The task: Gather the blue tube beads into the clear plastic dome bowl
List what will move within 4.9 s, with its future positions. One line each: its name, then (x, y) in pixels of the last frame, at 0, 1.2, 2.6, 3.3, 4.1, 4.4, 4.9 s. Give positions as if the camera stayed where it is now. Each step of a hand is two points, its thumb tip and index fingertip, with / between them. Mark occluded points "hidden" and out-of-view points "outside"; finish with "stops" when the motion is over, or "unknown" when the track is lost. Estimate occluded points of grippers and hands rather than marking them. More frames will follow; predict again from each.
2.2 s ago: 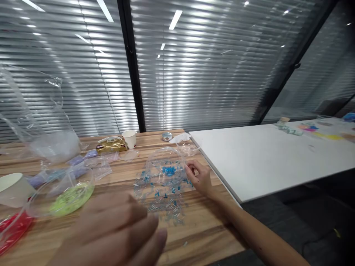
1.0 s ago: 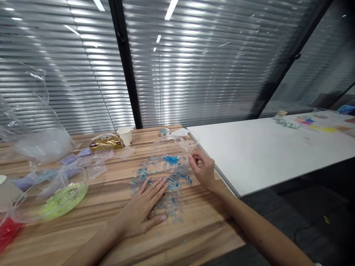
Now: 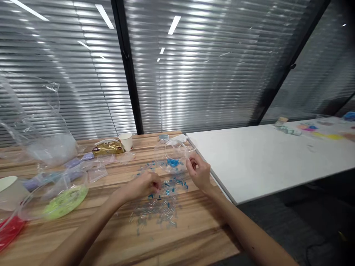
clear plastic dome bowl: (171, 157) (168, 160) (164, 165) (162, 167) (160, 171) stops
left hand: (157, 190)/(161, 192) (158, 194)/(163, 199) (163, 175)/(169, 174) (168, 213)/(175, 216) (168, 218)/(172, 221) stops
right hand: (189, 159)/(188, 163) (187, 161)/(186, 165) (183, 165)/(182, 168) (181, 166)/(181, 170) (180, 169)/(179, 172) stops

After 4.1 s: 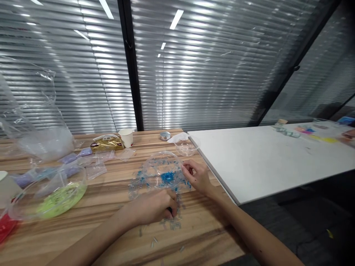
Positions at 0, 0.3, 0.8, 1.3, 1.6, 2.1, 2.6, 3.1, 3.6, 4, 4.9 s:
clear plastic dome bowl: (163, 170) (162, 171) (162, 171) (160, 172) (158, 176) stops
left hand: (171, 218)/(175, 222) (170, 218)/(176, 222) (170, 217)/(175, 222) (173, 217)/(175, 224) (173, 218)/(173, 225) (173, 217)/(173, 225) (174, 218)/(173, 225) (174, 217)/(173, 225) (174, 218)/(174, 225) (174, 222)/(175, 226) (178, 227)/(178, 229)

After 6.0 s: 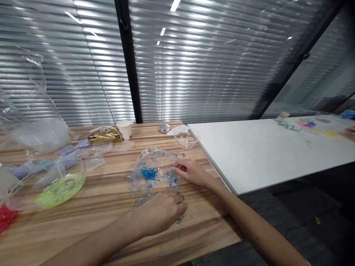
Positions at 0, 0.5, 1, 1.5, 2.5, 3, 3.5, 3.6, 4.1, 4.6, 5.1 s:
left hand: (180, 216)/(179, 219) (183, 218)/(181, 217) (184, 217)/(182, 217) (176, 219)/(176, 218) (169, 214)/(171, 219) (169, 208)/(173, 216) unknown

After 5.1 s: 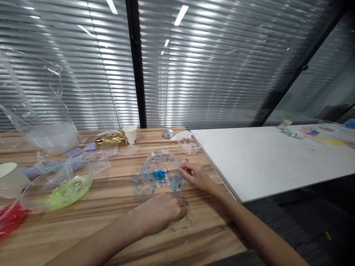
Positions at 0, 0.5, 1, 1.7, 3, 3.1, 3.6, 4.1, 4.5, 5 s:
right hand: (182, 170)/(181, 174) (181, 171)/(180, 175) (179, 173)/(179, 177) (178, 174)/(178, 177) stops

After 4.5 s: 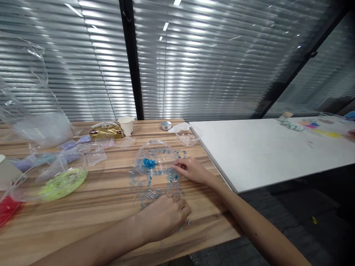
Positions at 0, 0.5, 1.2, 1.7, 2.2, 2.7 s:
left hand: (185, 220)/(184, 217) (186, 221)/(184, 217) (185, 220)/(184, 217) (180, 215)/(184, 216) (176, 210)/(180, 213) (167, 204)/(174, 207)

